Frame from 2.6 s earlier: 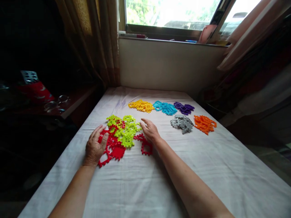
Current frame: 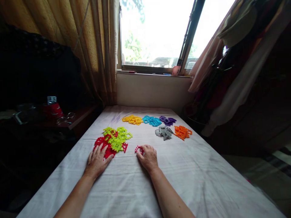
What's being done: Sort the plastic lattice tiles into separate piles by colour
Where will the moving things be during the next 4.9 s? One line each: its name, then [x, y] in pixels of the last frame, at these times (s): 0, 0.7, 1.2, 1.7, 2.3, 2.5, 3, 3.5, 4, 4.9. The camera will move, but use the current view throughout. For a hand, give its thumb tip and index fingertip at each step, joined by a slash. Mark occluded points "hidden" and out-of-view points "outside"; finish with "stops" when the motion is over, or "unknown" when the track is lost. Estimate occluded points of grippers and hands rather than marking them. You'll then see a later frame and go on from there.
red square frame tile: [139, 150] [139, 149] [141, 140] [142, 132] [140, 131] stops
red triangle tile: [125, 147] [125, 147] [125, 147] [125, 147] [125, 147] [125, 146] [128, 146] [150, 131] [148, 132] [143, 133]
left hand: [110, 155]/[106, 146] [110, 151]/[107, 143] [87, 133]/[91, 133] [84, 130]/[92, 127] [85, 131]/[91, 128] [85, 130]/[91, 127] stops
right hand: [138, 152]/[139, 148] [139, 151]/[139, 146] [141, 143]/[142, 140] [142, 135]/[142, 133] [127, 151]/[128, 144] [125, 152]/[127, 143] [127, 156]/[128, 144] [147, 136]/[151, 132] [141, 137]/[143, 132] [120, 151]/[117, 147]

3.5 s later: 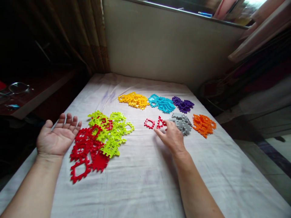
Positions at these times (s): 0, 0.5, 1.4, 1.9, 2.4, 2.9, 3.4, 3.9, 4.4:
red triangle tile: [161, 123] [158, 125] [153, 130] stops
solid red square tile: [99, 161] [99, 161] [99, 161] [99, 161] [137, 123] [146, 119] stops
left hand: [48, 121]/[61, 116] [49, 121]/[61, 115] [51, 119]/[61, 116] [51, 120]/[60, 116] [50, 120]/[62, 116] [50, 120]/[62, 116] [61, 117]/[70, 115] [81, 115]/[89, 115] [68, 115]/[79, 114]
right hand: [156, 130]/[160, 124] [146, 130]/[148, 122] [113, 157]/[109, 150] [100, 172]/[104, 157] [143, 126]/[139, 126] [153, 117]/[151, 116] [152, 117]/[149, 116] [142, 121]/[139, 120] [112, 142]/[109, 132]

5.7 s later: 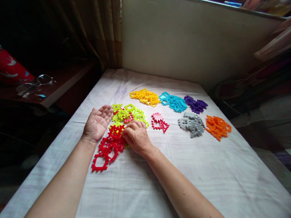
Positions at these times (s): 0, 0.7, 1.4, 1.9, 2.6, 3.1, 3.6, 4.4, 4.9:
red arch tile: hidden [125, 131] [152, 111] [167, 118] stops
red lattice tile: hidden hidden hidden hidden hidden [126, 139] [125, 140] [167, 126] [169, 129]
left hand: [96, 106]/[106, 107] [97, 106]/[106, 107] [96, 106]/[105, 107] [96, 106]/[105, 107] [76, 106]/[88, 105] [79, 106]/[90, 105] stops
right hand: [123, 134]/[123, 134] [123, 135]/[125, 128] [154, 115]/[153, 116] [167, 120]/[167, 120] [101, 177]/[97, 154] [130, 128]/[129, 128] [122, 146]/[122, 136] [173, 121]/[170, 119] [131, 136]/[132, 130]

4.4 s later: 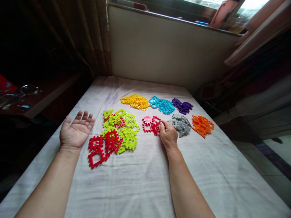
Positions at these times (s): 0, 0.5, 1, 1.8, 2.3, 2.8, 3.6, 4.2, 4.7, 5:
red lattice tile: [115, 144] [115, 144] [111, 145] [150, 128] [149, 129] [149, 129] hidden hidden hidden hidden
red window tile: [112, 136] [112, 136] [112, 136] [112, 136] [112, 136] [110, 136] [146, 122] [148, 122] hidden hidden
red square lattice tile: hidden hidden hidden [119, 123] [119, 123] [119, 123] [119, 123] [114, 126] [112, 125] [142, 120]
right hand: [161, 123]/[159, 122] [122, 141]/[123, 136] [113, 149]/[113, 146] [151, 124]/[149, 125] [121, 140]/[120, 132] [111, 140]/[111, 131] [139, 120]/[139, 117] [116, 129]/[115, 125] [114, 127]/[114, 126] [146, 118]/[144, 117]

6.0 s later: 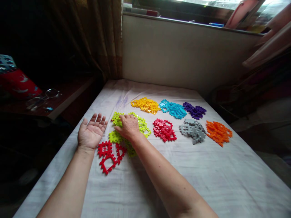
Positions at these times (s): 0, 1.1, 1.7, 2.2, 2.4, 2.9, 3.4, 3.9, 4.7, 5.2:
small red lattice tile: hidden [121, 120] [169, 127] hidden hidden hidden hidden hidden hidden hidden
red triangle tile: [120, 152] [120, 152] [120, 152] [120, 152] [120, 152] [120, 154] [164, 129] [164, 131] hidden hidden
red square frame tile: [108, 163] [108, 163] [108, 163] [108, 163] [108, 163] [108, 163] [108, 163] [108, 163] [107, 165] [165, 129]
right hand: [116, 126]/[119, 118] [128, 121]/[128, 122] [174, 124]/[173, 126] [165, 125]/[164, 125] [141, 140]/[139, 139] [121, 156]/[123, 156] [159, 129]/[157, 130] [162, 129]/[161, 129] [111, 170]/[114, 168] [170, 126]/[169, 127]

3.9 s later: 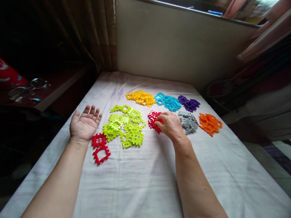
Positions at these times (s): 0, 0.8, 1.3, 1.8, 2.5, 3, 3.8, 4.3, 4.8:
red square frame tile: [102, 154] [101, 155] [159, 121] hidden hidden hidden hidden hidden hidden
red window tile: [99, 140] [99, 140] [99, 140] [99, 140] [96, 141] [150, 116] [158, 118] hidden hidden
bunch of lime green tiles: [125, 126] [125, 126] [125, 126] [125, 126] [125, 126] [125, 126] [126, 129] [119, 146] [113, 145]
left hand: [77, 109]/[86, 107] [77, 109]/[86, 107] [77, 109]/[86, 107] [77, 108]/[86, 107] [75, 109]/[85, 108] [76, 109]/[86, 108] [131, 110]/[130, 106] [124, 130]/[125, 123] [135, 121]/[135, 115]
right hand: [156, 120]/[156, 121] [105, 159]/[108, 158] [165, 118]/[163, 118] [134, 125]/[133, 125] [96, 143]/[99, 144] [147, 121]/[147, 120] [133, 128]/[135, 119] [140, 126]/[139, 121] [152, 132]/[147, 125]

